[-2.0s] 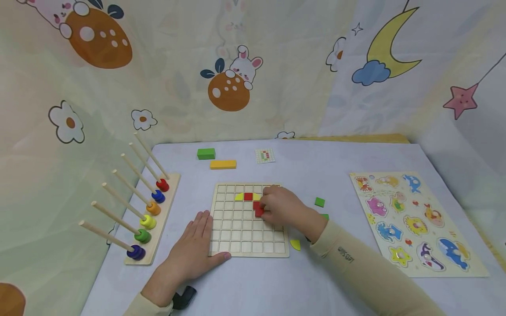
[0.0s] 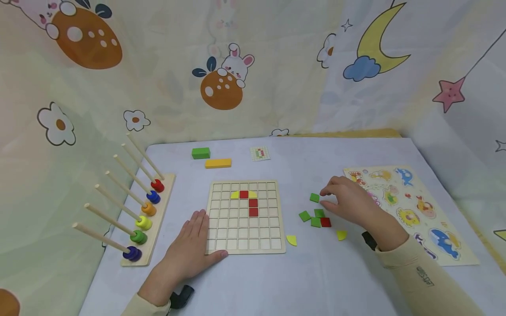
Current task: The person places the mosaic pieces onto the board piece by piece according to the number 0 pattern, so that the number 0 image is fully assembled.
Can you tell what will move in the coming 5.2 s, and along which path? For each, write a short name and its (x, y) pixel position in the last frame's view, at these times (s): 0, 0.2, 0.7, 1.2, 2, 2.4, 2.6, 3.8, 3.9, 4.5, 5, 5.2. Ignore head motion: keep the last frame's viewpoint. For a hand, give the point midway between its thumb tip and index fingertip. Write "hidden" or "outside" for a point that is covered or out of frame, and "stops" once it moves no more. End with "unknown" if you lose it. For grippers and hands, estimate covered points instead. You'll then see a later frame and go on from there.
red square tile: (326, 222) (326, 222) (325, 222) (326, 223) (319, 209) (294, 207) (286, 205) (254, 221) stops
right hand: (324, 203) (330, 211) (331, 226) (332, 228) (325, 214) (301, 212) (292, 209) (261, 224) (262, 224) (259, 226) (286, 204) (308, 204)

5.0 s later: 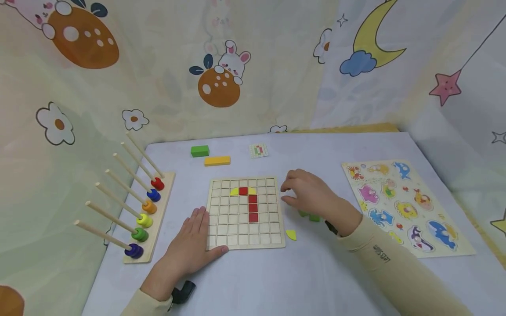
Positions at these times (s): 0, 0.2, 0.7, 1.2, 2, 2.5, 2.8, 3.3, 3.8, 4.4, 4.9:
yellow quarter-circle tile: (340, 229) (340, 229) (340, 229) (341, 228) (338, 229) (325, 218) (315, 216) (290, 214) (264, 220) (253, 225) (252, 226)
right hand: (285, 199) (306, 199) (333, 213) (342, 233) (340, 234) (327, 223) (318, 220) (294, 219) (267, 224) (254, 230) (254, 231)

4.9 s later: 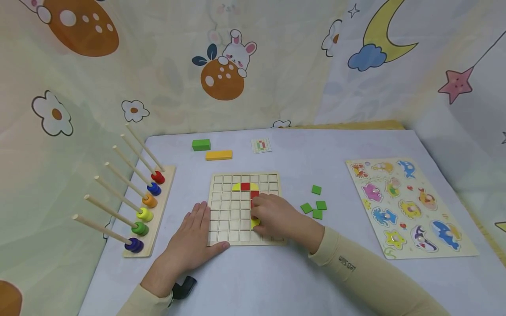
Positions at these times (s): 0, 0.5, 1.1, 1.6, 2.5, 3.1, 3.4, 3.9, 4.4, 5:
green square tile: (316, 190) (316, 190) (316, 190) (316, 190) (317, 190) (313, 188) (306, 188) (280, 196) (254, 212) (245, 223)
right hand: (256, 228) (264, 219) (304, 193) (321, 188) (321, 193) (318, 190) (311, 192) (284, 199) (259, 216) (252, 226)

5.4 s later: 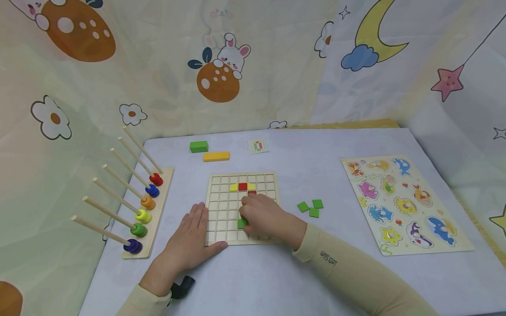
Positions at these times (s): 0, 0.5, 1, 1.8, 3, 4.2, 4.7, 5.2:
yellow quarter-circle tile: (290, 230) (290, 230) (290, 230) (290, 230) (290, 229) (253, 215) (235, 222) (231, 222)
right hand: (247, 228) (245, 228) (260, 207) (293, 220) (295, 232) (258, 220) (239, 227) (234, 227)

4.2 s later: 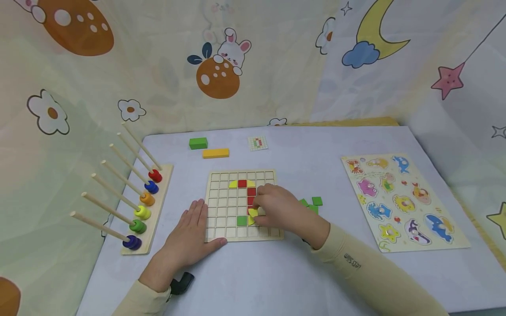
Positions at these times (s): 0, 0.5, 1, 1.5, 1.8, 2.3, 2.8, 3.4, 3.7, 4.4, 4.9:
yellow quarter-circle tile: (253, 212) (235, 219) stops
right hand: (258, 218) (238, 224) (234, 224) (233, 225) (234, 224) (235, 225) (254, 199) (300, 184) (314, 192) (321, 204) (322, 203)

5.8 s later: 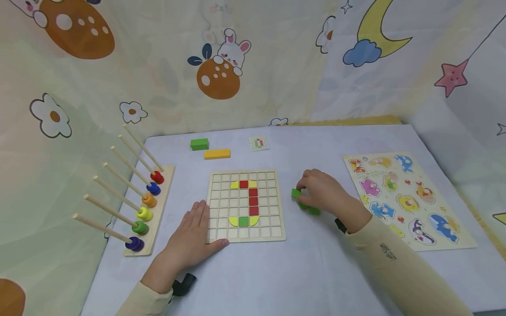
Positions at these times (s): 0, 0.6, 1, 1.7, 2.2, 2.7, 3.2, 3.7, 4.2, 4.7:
green square tile: (296, 193) (271, 191) (252, 187) (234, 191) stops
right hand: (300, 197) (275, 194) (256, 191) (239, 194) (238, 194) (238, 195) (256, 183) (293, 186) (317, 204) (321, 214)

